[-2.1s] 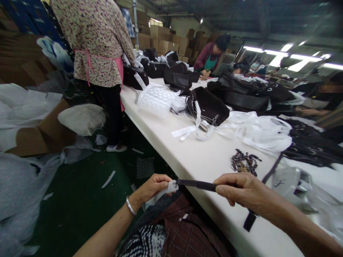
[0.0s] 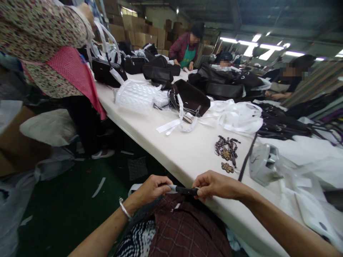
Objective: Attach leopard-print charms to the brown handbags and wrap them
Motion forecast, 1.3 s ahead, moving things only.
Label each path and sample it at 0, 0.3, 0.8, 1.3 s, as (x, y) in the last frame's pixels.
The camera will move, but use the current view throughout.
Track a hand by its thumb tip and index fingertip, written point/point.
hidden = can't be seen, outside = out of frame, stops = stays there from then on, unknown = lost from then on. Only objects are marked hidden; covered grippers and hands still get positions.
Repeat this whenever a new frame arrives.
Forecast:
dark brown bag strap: (189, 191) (188, 196) (231, 179) (229, 163)
white protective strap sleeve: (170, 189) (171, 190) (176, 191) (176, 193)
left hand: (171, 188)/(174, 190) (173, 190)/(174, 192) (177, 193)/(180, 191) (178, 188)/(181, 194)
right hand: (198, 196)/(195, 196) (196, 202)/(192, 201) (192, 189)/(192, 192) (192, 191)/(194, 195)

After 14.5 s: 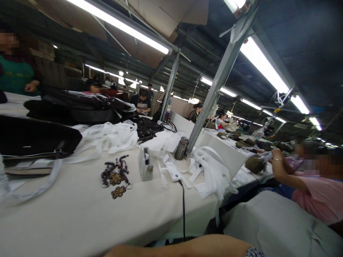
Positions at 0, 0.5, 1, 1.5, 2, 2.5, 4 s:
dark brown bag strap: hidden hidden (116, 194) (98, 205) (91, 228) outside (93, 230)
white protective strap sleeve: hidden hidden (116, 194) (98, 205) (85, 226) outside (88, 231)

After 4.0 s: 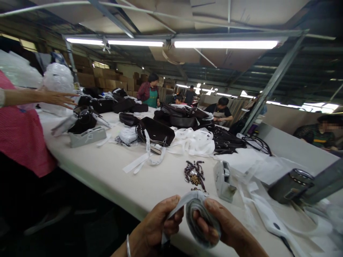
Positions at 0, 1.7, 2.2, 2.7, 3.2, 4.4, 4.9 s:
dark brown bag strap: (199, 216) (194, 215) (192, 213) (187, 213) (174, 189) (168, 185) (169, 183)
white protective strap sleeve: (196, 213) (194, 215) (192, 213) (187, 213) (174, 189) (168, 185) (169, 183)
left hand: (180, 200)/(178, 211) (187, 212)/(190, 207) (183, 213)/(189, 211) (182, 220)/(183, 214) (169, 201)/(170, 195) (167, 192)/(169, 186) (166, 192)/(168, 186)

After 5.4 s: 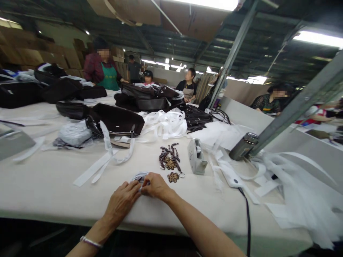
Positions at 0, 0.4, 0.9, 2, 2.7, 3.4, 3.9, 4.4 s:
dark brown bag strap: (140, 180) (143, 181) (141, 181) (141, 180) (143, 178) (140, 181) (139, 181) (126, 180)
white protective strap sleeve: (140, 180) (143, 181) (141, 181) (141, 180) (143, 178) (140, 181) (139, 181) (126, 180)
short white wrapping strip: (100, 172) (100, 172) (100, 172) (100, 172) (106, 163) (173, 196) (169, 180) (158, 176)
left hand: (140, 190)/(141, 187) (139, 191)/(141, 186) (138, 191)/(140, 185) (139, 193)/(139, 188) (134, 192)/(141, 182) (138, 192)/(140, 187) (138, 191)/(140, 186) (122, 179)/(126, 182)
right hand: (142, 190)/(142, 187) (150, 189)/(148, 183) (202, 178)/(201, 178) (172, 183)/(171, 181) (98, 173)/(98, 175) (179, 190)/(179, 193) (170, 190)/(166, 189) (160, 178)/(160, 183)

